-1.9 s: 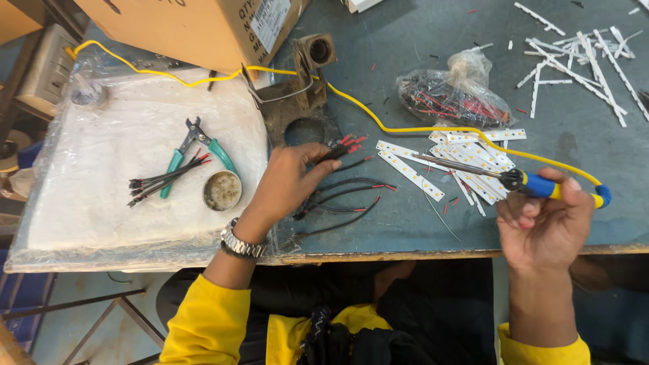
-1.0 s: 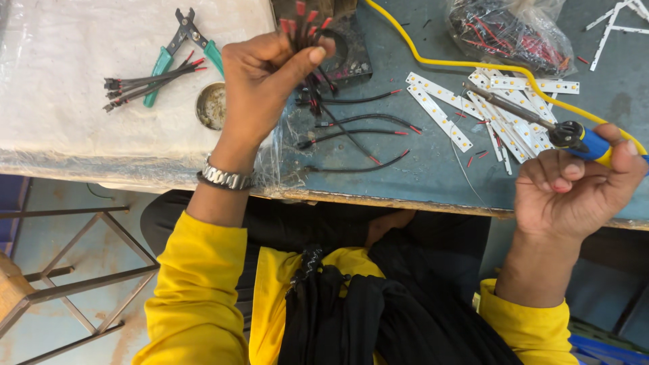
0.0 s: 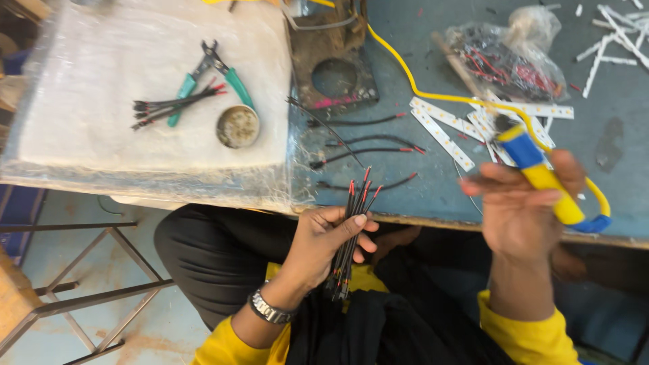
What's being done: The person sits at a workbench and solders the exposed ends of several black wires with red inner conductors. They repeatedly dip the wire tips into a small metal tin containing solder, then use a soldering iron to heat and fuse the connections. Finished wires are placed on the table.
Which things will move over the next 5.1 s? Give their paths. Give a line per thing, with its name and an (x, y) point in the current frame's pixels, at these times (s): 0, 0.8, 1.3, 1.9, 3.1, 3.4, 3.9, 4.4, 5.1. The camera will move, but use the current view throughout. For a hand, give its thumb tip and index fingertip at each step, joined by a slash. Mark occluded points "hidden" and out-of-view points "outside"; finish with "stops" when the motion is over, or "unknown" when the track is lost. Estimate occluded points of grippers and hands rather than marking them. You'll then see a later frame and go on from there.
bundle of black wires with red tips: (350, 235) (361, 254) (345, 258) (361, 232) (425, 291) (422, 289) (360, 257) stops
blue and yellow soldering iron: (515, 142) (458, 86) (423, 39) (392, 0) (392, 0) (392, 0) hidden hidden hidden
left hand: (362, 216)/(372, 219) (369, 238)/(380, 236) (349, 241)/(362, 238) (362, 224)/(376, 215) (413, 291)/(421, 303) (418, 293)/(426, 313) (368, 263)/(378, 271) (366, 262)/(378, 266) (373, 260)/(377, 269)
right hand: (557, 194)/(552, 159) (559, 137)/(516, 120) outside (451, 29)/(431, 13) (444, 292)/(424, 296) (437, 297)/(428, 285) (373, 251)/(375, 207) (370, 251)/(365, 213) (371, 250)/(369, 217)

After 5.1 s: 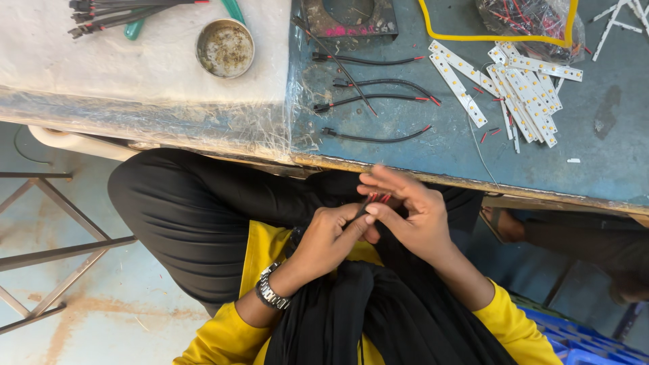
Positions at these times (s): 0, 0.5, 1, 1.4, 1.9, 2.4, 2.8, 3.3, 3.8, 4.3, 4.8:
bundle of black wires with red tips: (362, 211) (368, 216) (368, 215) (361, 214) (362, 212) (358, 208) (357, 208) (269, 220) (266, 218) (352, 225) (364, 226)
small round metal tin: (225, 49) (225, 49) (225, 49) (225, 49) (225, 49) (225, 49) (225, 49) (225, 49) (260, 64) (399, 182) (411, 191)
left hand: (371, 217)/(372, 227) (379, 221)/(377, 225) (372, 222)/(376, 217) (367, 222)/(371, 222) (369, 220)/(373, 226) (364, 213)/(372, 218) (365, 212)/(373, 212) (272, 218)/(288, 223) (268, 224)/(284, 232) (349, 222)/(337, 254) (366, 218)/(349, 248)
right hand: (371, 207)/(371, 172) (381, 208)/(369, 199) (384, 201)/(364, 202) (368, 207)/(359, 188) (367, 206)/(363, 184) (377, 209)/(370, 196) (378, 204)/(371, 193) (283, 93)/outside (294, 113)/outside (394, 203)/(433, 167) (402, 207)/(457, 183)

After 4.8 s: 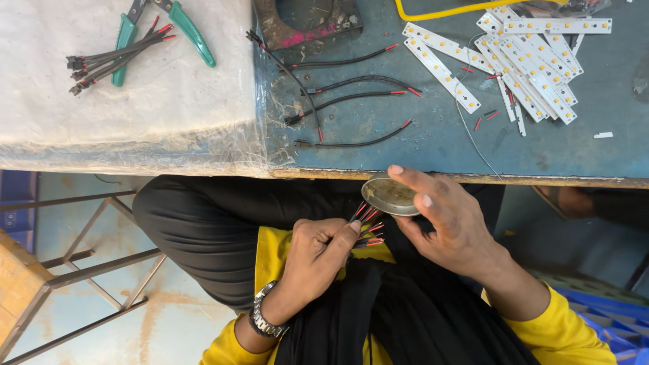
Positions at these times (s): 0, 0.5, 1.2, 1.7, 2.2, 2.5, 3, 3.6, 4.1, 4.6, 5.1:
bundle of black wires with red tips: (355, 231) (357, 228) (354, 227) (352, 228) (344, 235) (294, 219) (294, 215) (298, 216) (294, 216) (343, 242) (349, 246)
small round metal tin: (391, 196) (389, 196) (388, 198) (388, 195) (400, 193) (397, 199) (395, 213) stops
left hand: (355, 223)/(343, 254) (356, 217)/(349, 250) (355, 216)/(351, 245) (352, 219)/(350, 248) (347, 225)/(323, 245) (350, 230)/(320, 240) (324, 235)/(309, 241) (327, 235)/(312, 241) (339, 240)/(316, 244) (346, 236)/(328, 255) (353, 238)/(353, 263)
right hand: (396, 208)/(423, 191) (394, 210)/(413, 203) (392, 212)/(411, 207) (394, 210)/(410, 200) (396, 216)/(435, 163) (397, 228)/(416, 163) (401, 242)/(389, 181) (402, 244)/(391, 182) (402, 238)/(398, 178) (405, 242)/(403, 184) (402, 241)/(403, 184)

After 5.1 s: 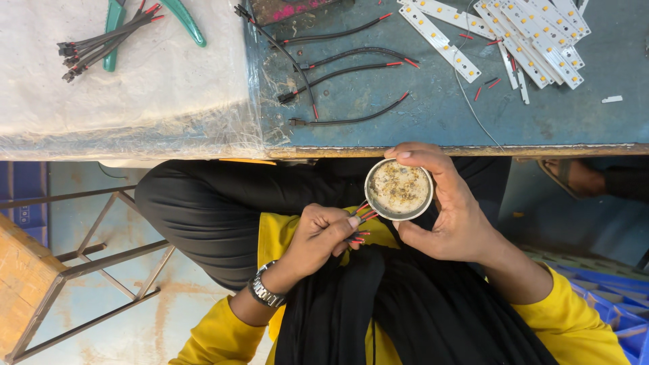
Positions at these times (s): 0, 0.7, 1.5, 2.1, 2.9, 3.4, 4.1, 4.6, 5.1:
bundle of black wires with red tips: (350, 227) (351, 226) (345, 223) (342, 224) (343, 225) (341, 229) (340, 228) (342, 220) (339, 219)
small round metal tin: (399, 189) (400, 192) (400, 194) (401, 188) (393, 197) stops
left hand: (353, 219)/(355, 244) (354, 218)/(357, 242) (347, 215)/(350, 242) (344, 220)/(344, 217) (344, 218)/(340, 228) (347, 224)/(337, 236) (347, 222)/(335, 238) (351, 212)/(342, 229) (347, 213)/(339, 228)
right hand: (403, 219)/(400, 159) (404, 221)/(405, 164) (406, 221)/(401, 172) (401, 214)/(403, 168) (391, 220)/(390, 188) stops

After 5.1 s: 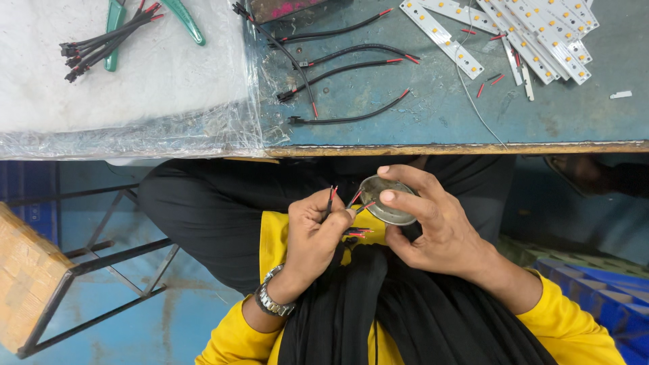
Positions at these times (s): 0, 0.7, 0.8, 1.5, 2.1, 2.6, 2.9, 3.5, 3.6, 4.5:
left hand: (348, 212)/(340, 227) (350, 214)/(343, 227) (349, 213)/(343, 226) (349, 212)/(341, 226) (348, 215)/(337, 223) (345, 213)/(331, 227) (344, 211)/(330, 223) (339, 206)/(321, 224) (340, 206)/(321, 224) (344, 209)/(329, 224)

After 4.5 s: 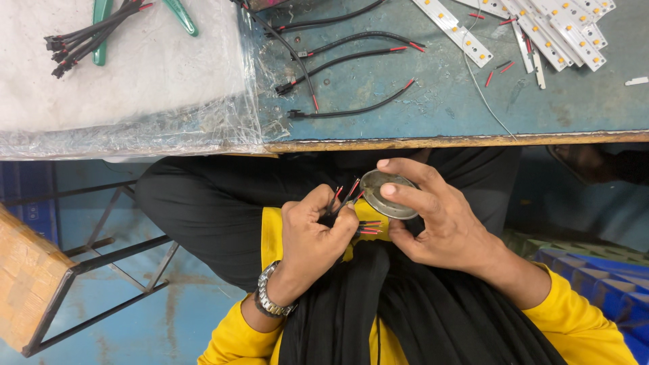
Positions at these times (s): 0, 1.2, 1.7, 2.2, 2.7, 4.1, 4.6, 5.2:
bundle of black wires with red tips: (343, 213) (321, 200) (322, 204) (331, 212) (332, 211) (337, 213) (330, 208) (329, 205)
small round metal tin: (390, 195) (396, 194) (410, 184) (399, 191) (400, 190) (402, 186) stops
left hand: (347, 205)/(332, 220) (337, 195)/(317, 208) (334, 200)/(322, 209) (344, 204)/(337, 208) (343, 203)/(336, 210) (348, 209)/(339, 216) (344, 201)/(341, 208) (342, 203)/(331, 222)
right hand: (393, 217)/(388, 185) (398, 220)/(403, 174) (408, 211)/(420, 161) (402, 220)/(406, 168) (406, 223)/(413, 156) (408, 218)/(418, 145) (406, 216)/(418, 148) (405, 211)/(416, 158)

